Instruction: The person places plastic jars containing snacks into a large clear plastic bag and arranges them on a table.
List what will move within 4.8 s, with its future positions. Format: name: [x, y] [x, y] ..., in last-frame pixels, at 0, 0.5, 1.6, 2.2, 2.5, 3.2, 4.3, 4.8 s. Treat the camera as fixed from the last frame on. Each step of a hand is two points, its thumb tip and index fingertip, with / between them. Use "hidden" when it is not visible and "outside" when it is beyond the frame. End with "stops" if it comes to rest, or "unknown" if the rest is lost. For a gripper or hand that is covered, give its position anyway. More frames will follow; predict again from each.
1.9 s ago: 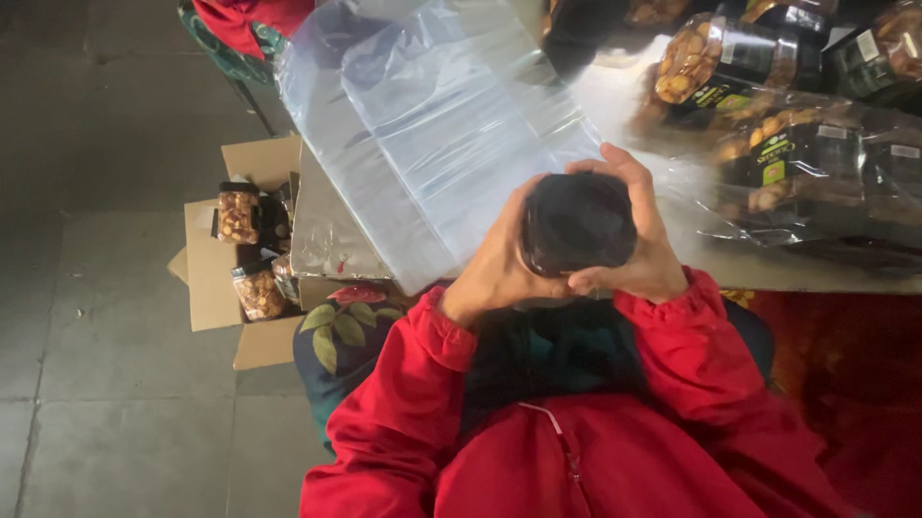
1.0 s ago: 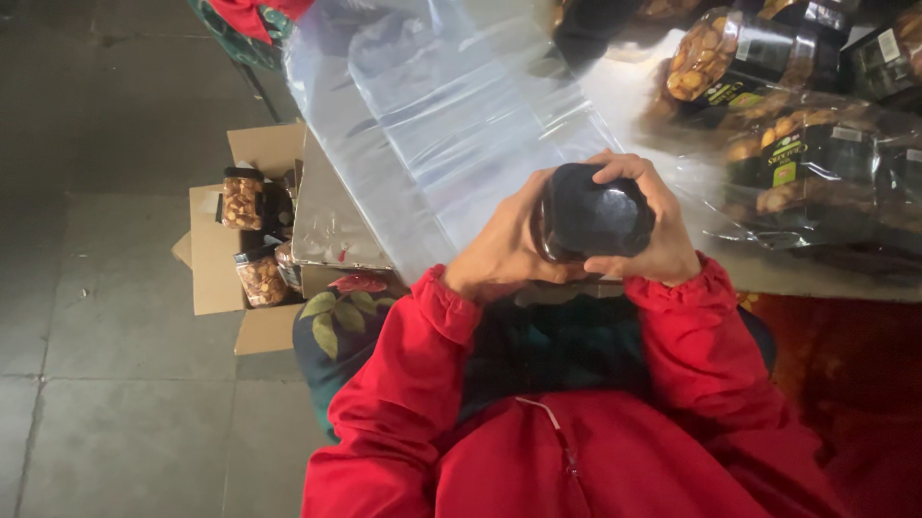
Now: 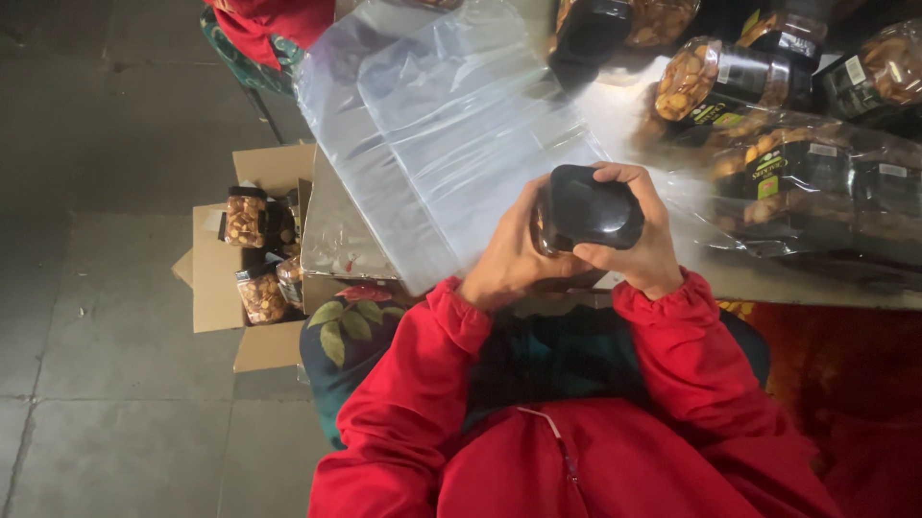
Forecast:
snack jar with black lid: [588, 216] [562, 229] [608, 209] [563, 220] [582, 215] [573, 226] [567, 206] [598, 208]
left hand: [589, 264]/[572, 174] [558, 220]/[540, 163] [548, 288]/[545, 269] [587, 250]/[543, 175] [583, 283]/[560, 178] [572, 277]/[561, 173] [563, 226]/[506, 164] [544, 296]/[531, 288]
right hand: [577, 249]/[597, 180] [557, 281]/[584, 195] [603, 263]/[659, 191] [558, 302]/[626, 248] [586, 261]/[615, 157] [568, 253]/[582, 176] [557, 260]/[595, 183] [587, 266]/[644, 193]

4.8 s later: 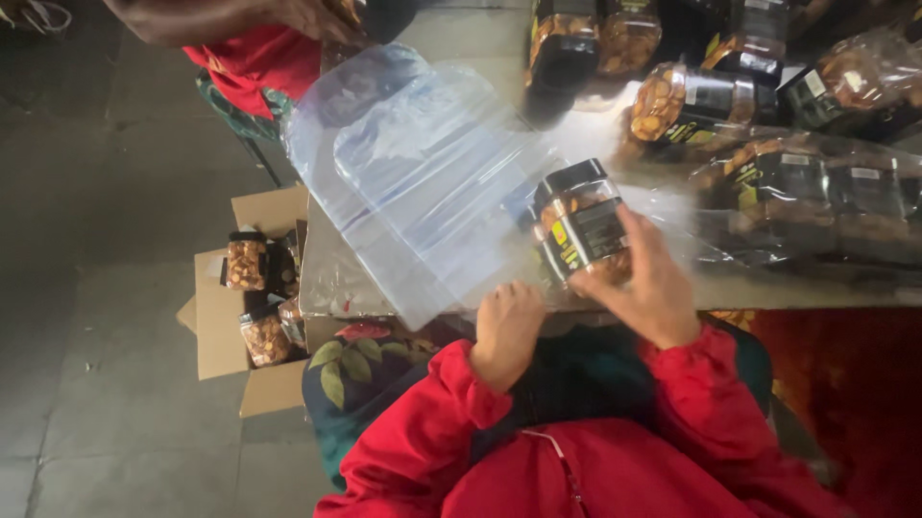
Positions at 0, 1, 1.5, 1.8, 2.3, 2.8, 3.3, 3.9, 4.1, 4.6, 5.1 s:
snack jar with black lid: [585, 226] [626, 250] [551, 271] [598, 224] [608, 248] [551, 276] [600, 252] [534, 255] [579, 204] [534, 206] [493, 201]
large clear plastic bag: [454, 190] [440, 197] [464, 199] [490, 185] [505, 187] [573, 206] [545, 179] [568, 197] [539, 163] [512, 186] [504, 192]
left hand: [539, 313]/[527, 305] [552, 316]/[561, 260] [540, 301]/[573, 259] [532, 295]/[548, 242] [512, 300]/[508, 243] [546, 327]/[583, 281] [549, 315]/[573, 265] [579, 343]/[629, 312] [571, 322]/[619, 292] [610, 348]/[664, 325] [591, 333]/[635, 296]
right hand: [578, 281]/[627, 209] [610, 319]/[681, 244] [575, 320]/[586, 256] [651, 257]/[616, 237] [609, 315]/[649, 249] [568, 336]/[588, 268] [659, 278]/[608, 262] [568, 292]/[566, 247] [605, 259]/[597, 238] [579, 241]/[638, 217] [588, 292]/[610, 273]

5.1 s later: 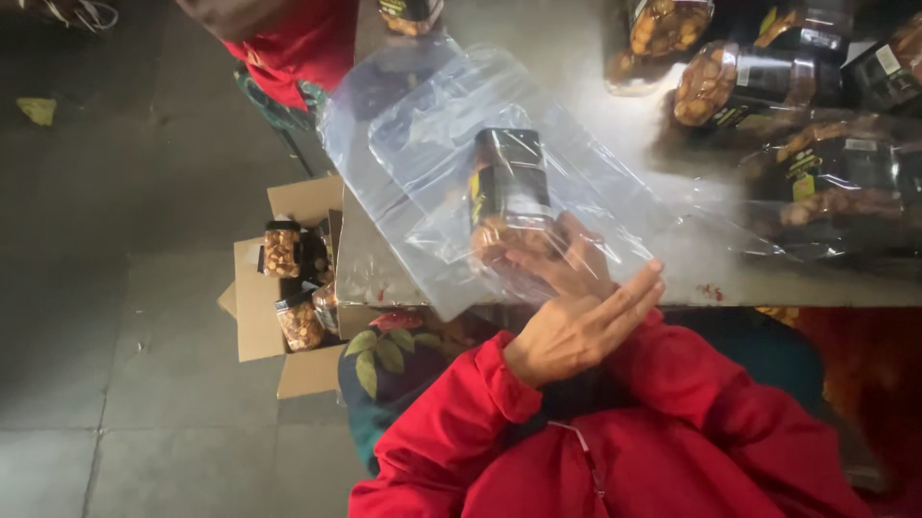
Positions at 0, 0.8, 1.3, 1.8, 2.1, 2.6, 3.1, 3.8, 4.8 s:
snack jar with black lid: [509, 196] [483, 181] [463, 189] [539, 171] [512, 182] [511, 158] [494, 148] [502, 154] [501, 139]
large clear plastic bag: [519, 194] [502, 183] [496, 181] [567, 200] [543, 214] [547, 202] [544, 194] [561, 202] [563, 190]
left hand: [611, 326]/[656, 289] [614, 322]/[679, 303] [559, 277]/[561, 262] [663, 381]/[694, 366] [636, 347]/[646, 328] [655, 363]/[662, 342] [647, 378]/[664, 357] [656, 367]/[662, 341] [640, 361]/[674, 329]
right hand: [608, 285]/[630, 266] [490, 241]/[495, 213] [508, 258]/[550, 218] [518, 247]/[601, 185] [498, 246]/[562, 175] [514, 210]/[558, 156] [508, 208]/[527, 166] [536, 183]/[588, 122] [501, 209]/[551, 150]

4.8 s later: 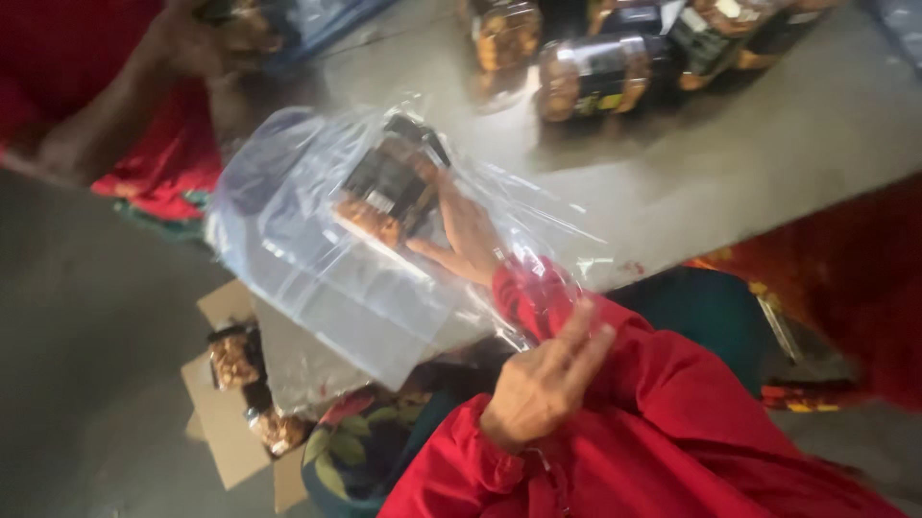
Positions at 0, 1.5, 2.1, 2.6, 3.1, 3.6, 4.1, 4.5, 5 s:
snack jar with black lid: [605, 78] [633, 176] [531, 270] [523, 275] [522, 277] [488, 284] [541, 257] [572, 269] [523, 282]
left hand: [580, 362]/[598, 325] [560, 313]/[544, 276] [548, 325]/[484, 226] [551, 318]/[488, 229] [539, 328]/[491, 227] [465, 257]/[470, 226] [467, 277]/[448, 231] [598, 331]/[533, 234] [547, 319]/[493, 235]
right hand: [417, 246]/[446, 176] [627, 228]/[691, 167] [555, 296]/[539, 184] [537, 300]/[507, 214] [532, 310]/[514, 236] [540, 240]/[497, 213] [583, 306]/[556, 236] [603, 339]/[596, 259] [525, 324]/[517, 218]

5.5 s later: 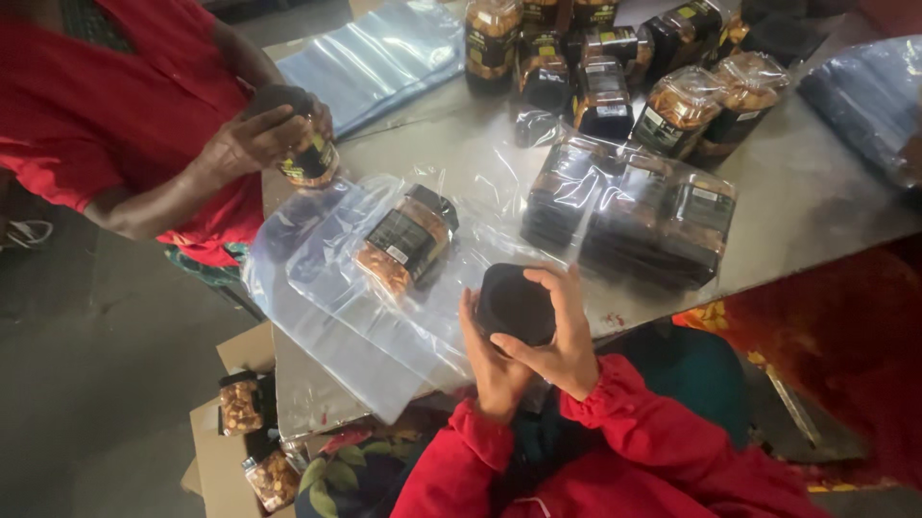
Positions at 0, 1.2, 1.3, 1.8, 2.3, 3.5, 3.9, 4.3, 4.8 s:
snack jar with black lid: [514, 309] [501, 296] [496, 302] [497, 305] [494, 308] [585, 279] [651, 300] [612, 361] [538, 331]
large clear plastic bag: [449, 273] [449, 273] [449, 273] [449, 273] [449, 273] [454, 273] [476, 277] [467, 263] [442, 287]
left hand: [545, 332]/[469, 291] [537, 340]/[482, 265] [533, 343]/[482, 263] [532, 349]/[487, 267] [520, 353]/[492, 270] [558, 361]/[530, 318] [546, 371]/[546, 353] [521, 354]/[527, 305] [537, 392]/[565, 343]
right hand: [497, 338]/[531, 276] [516, 323]/[521, 238] [588, 251]/[528, 228] [519, 342]/[506, 247] [520, 346]/[493, 269] [613, 313]/[604, 269] [682, 326]/[663, 294] [650, 361]/[613, 321] [581, 335]/[553, 336]

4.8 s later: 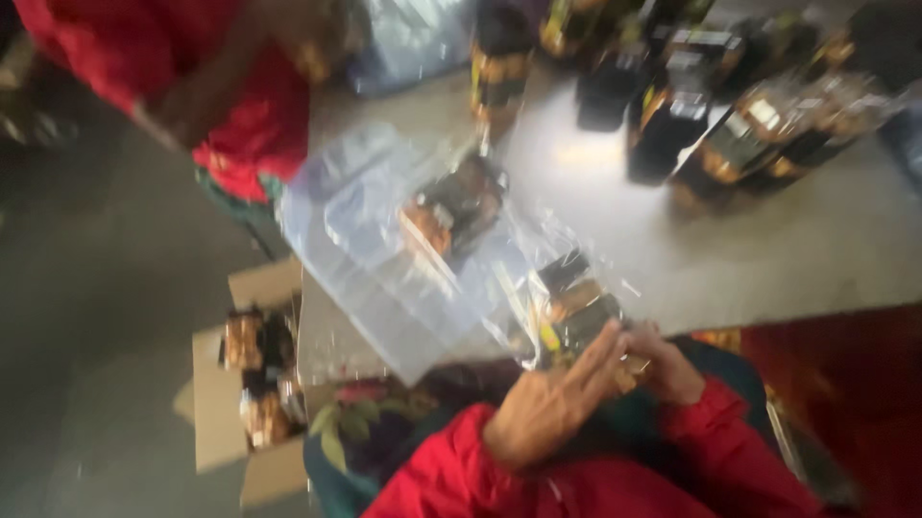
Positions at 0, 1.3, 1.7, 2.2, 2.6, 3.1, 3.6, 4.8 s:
snack jar with black lid: [588, 319] [479, 211] stops
snack jar with black lid: [740, 141] [740, 141] [735, 99] [718, 133] [681, 215] [492, 282] [527, 282] [539, 258]
large clear plastic bag: [507, 259] [487, 226] [492, 229] [487, 224] [467, 214] stops
left hand: [577, 382]/[618, 337] [523, 343]/[534, 293] [540, 353]/[548, 304] [539, 347]/[550, 303] [578, 347]/[567, 310] [550, 332]/[498, 248] [560, 336]/[527, 247] [576, 302]/[518, 238]
right hand: [625, 329]/[592, 325] [634, 278]/[626, 267] [703, 96]/[749, 48] [711, 125]/[767, 90] [736, 242]/[778, 193] [572, 321]/[578, 236] [556, 328]/[555, 237] [549, 307]/[590, 198]

